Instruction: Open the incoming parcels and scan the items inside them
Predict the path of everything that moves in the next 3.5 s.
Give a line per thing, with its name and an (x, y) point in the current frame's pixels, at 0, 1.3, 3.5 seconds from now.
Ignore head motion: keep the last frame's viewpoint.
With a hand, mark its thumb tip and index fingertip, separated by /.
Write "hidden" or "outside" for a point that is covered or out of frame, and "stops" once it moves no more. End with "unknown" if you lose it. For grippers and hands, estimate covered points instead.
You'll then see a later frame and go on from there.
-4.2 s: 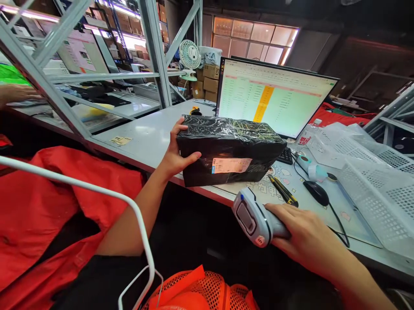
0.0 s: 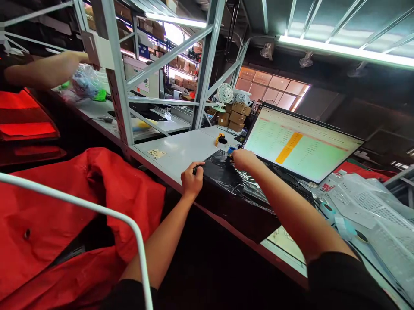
left hand: (199, 167)/(205, 164) (242, 171)/(231, 174) (239, 215)/(239, 208)
right hand: (237, 162)/(233, 159) (240, 168)/(236, 162) (237, 187)/(236, 178)

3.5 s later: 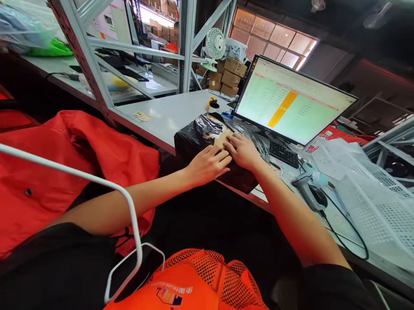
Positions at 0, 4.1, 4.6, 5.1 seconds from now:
black plastic parcel bag: (220, 153) (225, 143) (214, 157) (212, 159)
taped cardboard box with side label: (223, 139) (214, 130) (210, 136) (215, 140)
right hand: (226, 144)/(225, 138) (225, 138)/(230, 139) (227, 142)/(235, 148) (220, 158)/(227, 156)

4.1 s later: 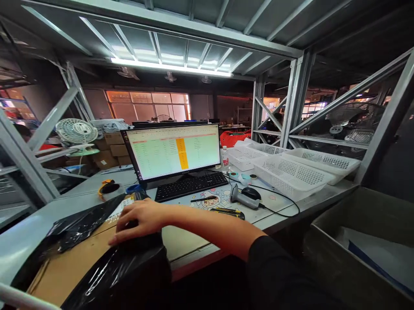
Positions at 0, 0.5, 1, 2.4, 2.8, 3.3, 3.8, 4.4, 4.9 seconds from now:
black plastic parcel bag: (110, 258) (108, 290) (100, 301) (122, 306) (123, 290) (125, 296) (127, 298) (128, 287) (131, 255)
taped cardboard box with side label: (74, 263) (72, 274) (91, 266) (117, 261) (110, 259) (107, 265) (118, 261) (102, 262) (63, 274)
right hand: (103, 255)/(118, 243) (118, 249)/(137, 243) (104, 296)/(124, 272) (157, 267)/(151, 276) (131, 245)/(167, 247) (154, 244)/(165, 248) (161, 251)/(179, 259) (142, 253)/(143, 252) (194, 206)/(193, 198)

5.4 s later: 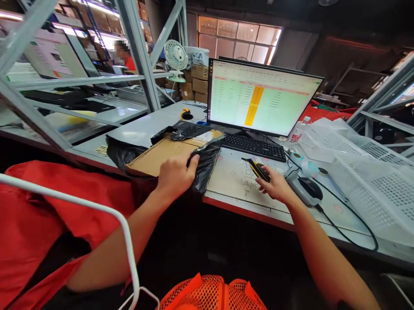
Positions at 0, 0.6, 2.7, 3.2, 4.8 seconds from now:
black plastic parcel bag: (197, 165) (190, 167) (186, 164) (193, 166) (240, 187)
yellow and black utility knife: (259, 171) (222, 160) (276, 128) hidden (278, 196)
left hand: (195, 155)/(192, 159) (191, 152)/(189, 165) (199, 152)/(195, 164) (205, 154)/(206, 160) (157, 203)/(155, 200)
right hand: (257, 178)/(256, 170) (226, 168)/(213, 149) (266, 145)/(274, 147) (241, 161)/(239, 147) outside

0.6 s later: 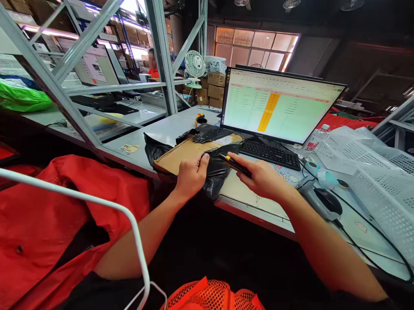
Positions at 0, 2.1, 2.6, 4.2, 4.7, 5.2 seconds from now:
black plastic parcel bag: (210, 170) (207, 167) (212, 169) (260, 193) (233, 191) hidden
yellow and black utility knife: (237, 165) (292, 136) hidden (291, 206) stops
taped cardboard box with side label: (184, 157) (184, 157) (184, 157) (184, 157) (184, 157) (192, 175)
left hand: (207, 156)/(204, 168) (215, 156)/(210, 167) (219, 158)/(220, 164) (171, 202)/(169, 199) (173, 179)/(179, 183) unknown
right hand: (239, 173)/(227, 153) (281, 153)/(289, 155) (254, 167)/(252, 153) outside unknown

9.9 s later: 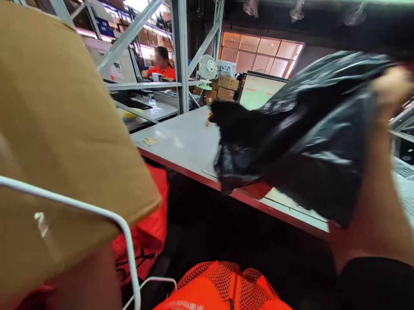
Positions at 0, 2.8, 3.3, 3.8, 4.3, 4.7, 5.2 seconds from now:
yellow and black utility knife: hidden (295, 193) (295, 193) (295, 193) (295, 193) (300, 181) (307, 179)
taped cardboard box with side label: hidden (249, 163) (252, 166) (260, 165) (252, 170) (242, 168) (239, 168)
cardboard box with white top label: hidden (212, 138) (199, 142) stops

